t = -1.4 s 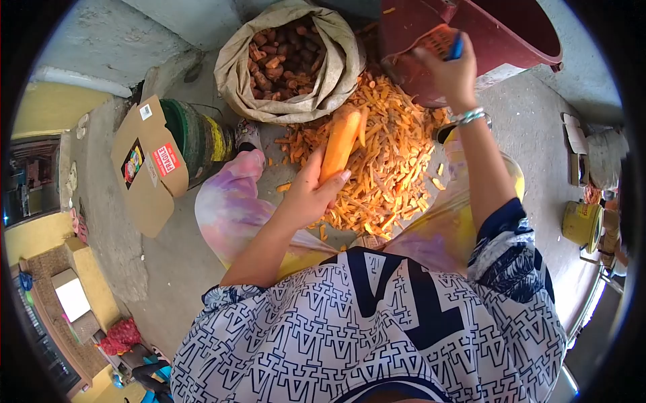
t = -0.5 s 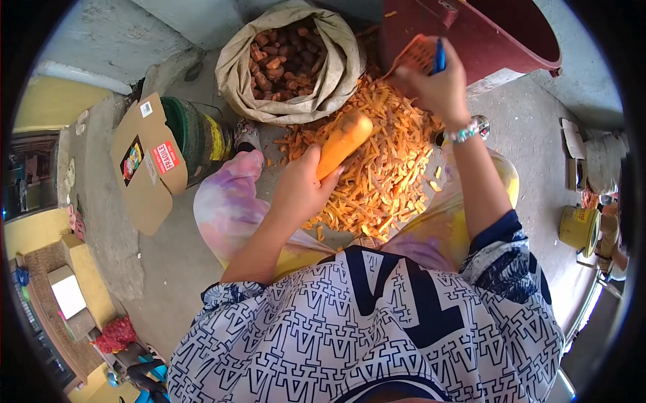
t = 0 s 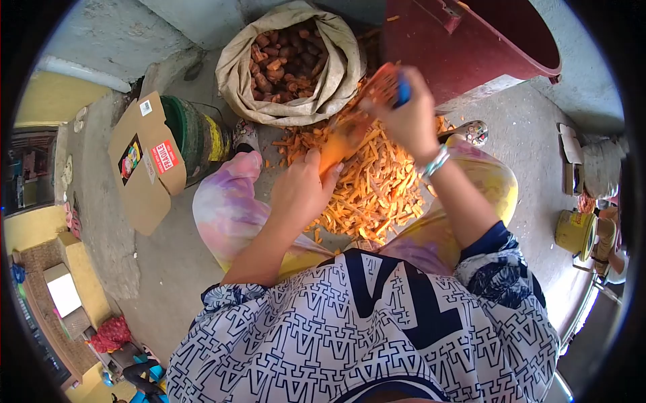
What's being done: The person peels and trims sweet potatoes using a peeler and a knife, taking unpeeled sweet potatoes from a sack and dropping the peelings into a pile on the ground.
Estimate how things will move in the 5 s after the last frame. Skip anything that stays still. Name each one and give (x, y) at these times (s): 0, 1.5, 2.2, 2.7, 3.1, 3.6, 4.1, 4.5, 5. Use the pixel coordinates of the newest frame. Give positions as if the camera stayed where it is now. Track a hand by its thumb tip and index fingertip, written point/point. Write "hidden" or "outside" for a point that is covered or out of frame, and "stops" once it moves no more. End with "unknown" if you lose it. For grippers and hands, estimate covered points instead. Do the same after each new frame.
orange sweet potato with a lengthwise crack: (339, 146) (332, 147) (339, 149) (318, 142) (333, 160) (323, 155) (324, 175) (328, 160) (333, 146)
orange plastic peeler with grater holes: (373, 95) (378, 96) (379, 100) (399, 74) (356, 118) (413, 62) (407, 65) (405, 63) (383, 70)
blue-handled knife: (402, 91) (421, 81) (416, 85) (432, 70) (398, 87) (456, 62) (445, 70) (448, 65) (426, 67)
left hand: (334, 171)/(315, 163) (331, 163)/(322, 153) (329, 163)/(323, 153) (338, 162)/(327, 157) (353, 163)/(342, 150) (340, 166)/(332, 147) (314, 143)/(328, 143) (317, 146)/(342, 143) (309, 143)/(341, 146)
right hand: (375, 92)/(398, 67) (386, 85)/(402, 65) (376, 96)/(383, 79) (401, 69)/(413, 60) (365, 102)/(370, 80) (418, 52)/(422, 47) (415, 57)/(417, 53) (415, 52)/(419, 50) (392, 63)/(394, 59)

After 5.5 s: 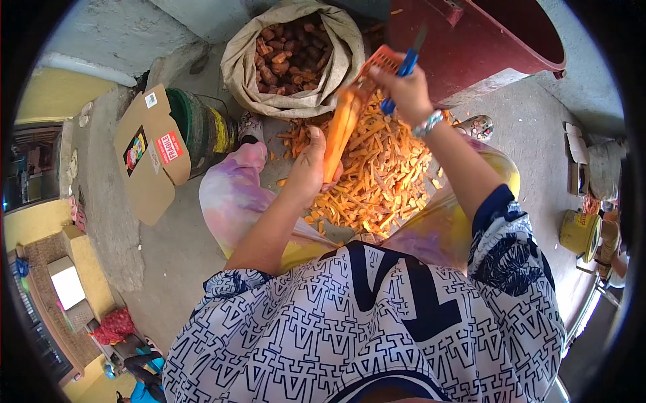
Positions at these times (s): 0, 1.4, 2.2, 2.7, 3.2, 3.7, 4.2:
orange sweet potato with a lengthwise crack: (340, 134) (320, 121) (325, 131) (342, 142) (337, 139) (332, 139) (340, 157)
orange plastic peeler with grater holes: (376, 71) hidden hidden hidden hidden (418, 61) (359, 110)
blue-handled knife: (406, 66) (348, 133) (379, 89) (401, 69) (362, 121) (433, 54) (396, 88)
left hand: (309, 127)/(347, 150) (336, 160)/(333, 135) (334, 140)/(336, 135) (352, 154)/(351, 150) (346, 150)/(345, 148) (341, 157)/(343, 143) (345, 170)/(353, 135)
right hand: (371, 70)/(380, 58) (363, 134)/(356, 126) (391, 97)/(382, 90) (413, 82)/(407, 73) (386, 120)/(381, 117) (415, 69)/(417, 59) (358, 105)/(366, 84)

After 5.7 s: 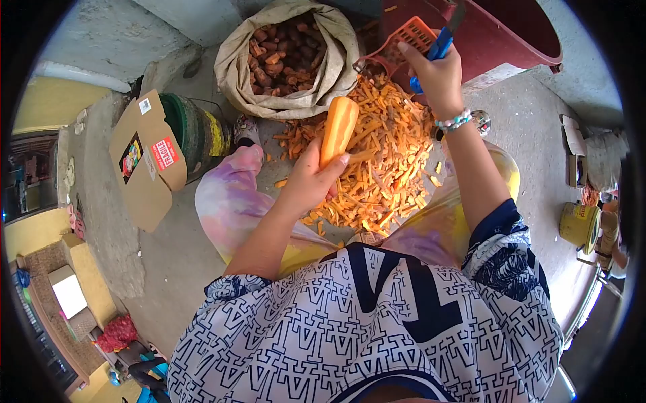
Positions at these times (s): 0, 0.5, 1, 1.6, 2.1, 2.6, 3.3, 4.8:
orange sweet potato with a lengthwise crack: (337, 137) (327, 139) (324, 77) hidden hidden hidden hidden hidden
tapered orange sweet potato: hidden hidden hidden hidden hidden (250, 8) (328, 94) (335, 105)
orange plastic peeler with grater holes: (398, 49) (426, 54) (424, 70) (399, 135) (392, 98) (382, 62) (352, 47) (378, 42)
blue-handled knife: (439, 46) (472, 59) (431, 55) (355, 105) (363, 75) (379, 42) (395, 30) (417, 30)
left hand: (345, 159)/(338, 142) (346, 151)/(338, 134) (315, 31)/(312, 38) outside (282, 52)/(280, 49) (235, 10)/(233, 18) (296, 84)/(332, 97) (328, 114)/(331, 131)
right hand: (405, 42)/(415, 40) (435, 49)/(438, 47) (431, 72)/(432, 60) (377, 109)/(373, 101) (382, 77)/(373, 67) (392, 55)/(392, 45) (359, 35)/(370, 16) (391, 31)/(400, 25)

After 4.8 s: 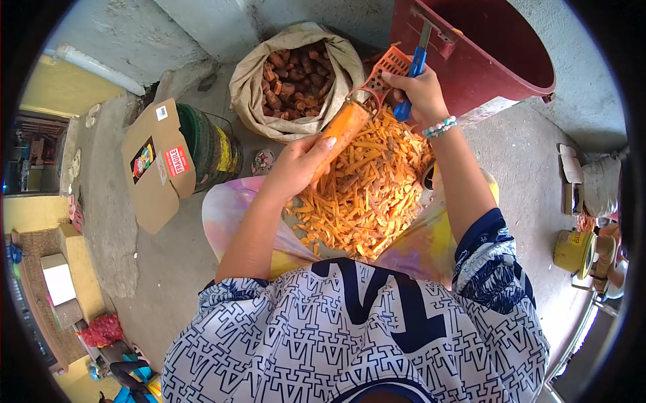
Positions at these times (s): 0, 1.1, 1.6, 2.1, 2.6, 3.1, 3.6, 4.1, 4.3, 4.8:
tapered orange sweet potato: (338, 134) (310, 129) (323, 130) (330, 127) (326, 121) (327, 121) (334, 128) (335, 126) (342, 124) (336, 124)
orange plastic peeler with grater holes: (381, 79) (361, 95) (409, 51) (374, 71) (349, 117) (386, 74) (421, 45) (387, 63) (430, 42) (445, 52)
blue-handled knife: (416, 68) (402, 94) (446, 59) (414, 75) (394, 107) (434, 81) (461, 57) (429, 67) (470, 57) (483, 69)
left hand: (331, 142)/(332, 157) (286, 129)/(311, 131) (294, 126)/(323, 135) (303, 127)/(329, 130) (302, 121)/(328, 122) (305, 120)/(332, 124) (306, 120)/(337, 136) (310, 126)/(332, 140) (328, 133)/(333, 143) (331, 135)/(335, 141)
right hand: (392, 69)/(401, 63) (363, 95)/(375, 79) (410, 48)/(420, 48) (376, 72)/(388, 62) (354, 107)/(366, 93) (389, 75)/(398, 70) (425, 42)/(432, 41) (390, 62)/(400, 56) (435, 41)/(441, 42) (448, 49)/(456, 50)

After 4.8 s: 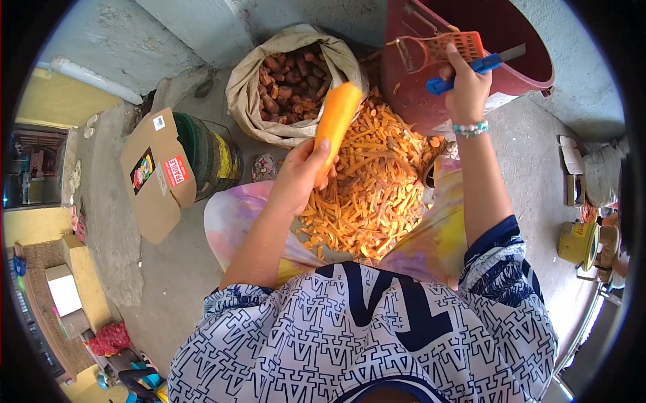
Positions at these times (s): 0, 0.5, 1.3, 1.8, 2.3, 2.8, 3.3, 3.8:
tapered orange sweet potato: (334, 129) (341, 141) (340, 137) (344, 141) (348, 143) (346, 161) (340, 154) (325, 160)
orange plastic peeler with grater holes: (442, 50) (390, 87) (379, 95) (384, 87) (401, 80) (394, 83) (368, 114) (387, 87)
blue-handled knife: (481, 66) (435, 85) (422, 96) (425, 88) (443, 79) (437, 83) (409, 103) (418, 81)
left hand: (329, 141)/(333, 146) (320, 139)/(348, 152) (351, 179)/(351, 161) (344, 178)/(335, 148) (351, 192)/(348, 168) (368, 185)/(356, 164) (352, 157)/(343, 140) (332, 161)/(322, 151)
right hand: (445, 47)/(453, 47) (388, 84)/(399, 71) (379, 97)/(388, 81) (385, 84)/(398, 73) (413, 69)/(414, 69) (404, 79)/(404, 75) (374, 104)/(380, 97) (389, 82)/(397, 79)

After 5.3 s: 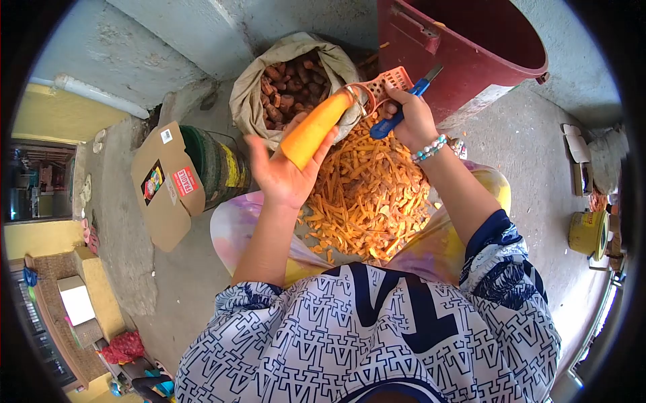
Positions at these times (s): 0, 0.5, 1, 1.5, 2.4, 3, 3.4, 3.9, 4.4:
tapered orange sweet potato: (315, 129) (343, 161) (339, 155) (333, 158) (330, 155) (338, 152) (339, 154) (337, 153) (345, 158)
orange plastic peeler with grater holes: (380, 91) (355, 95) (383, 73) (369, 84) (366, 93) (411, 67) (397, 68) (383, 87) (387, 91)
blue-handled knife: (412, 96) (387, 87) (414, 72) (403, 80) (402, 84) (442, 65) (436, 65) (410, 84) (419, 92)
left hand: (269, 132)/(308, 115) (349, 175)/(351, 149) (347, 184)/(334, 152) (348, 180)/(338, 149) (337, 177)/(323, 154) (331, 170)/(316, 163) (344, 175)/(330, 160) (332, 173)/(322, 147) (332, 167)/(327, 149)
right hand: (388, 86)/(388, 86) (358, 97)/(365, 86) (383, 73)/(393, 68) (365, 88)/(371, 79) (378, 77)/(388, 69) (410, 65)/(419, 66) (402, 63)/(415, 55) (387, 82)/(397, 74) (393, 88)/(390, 86)

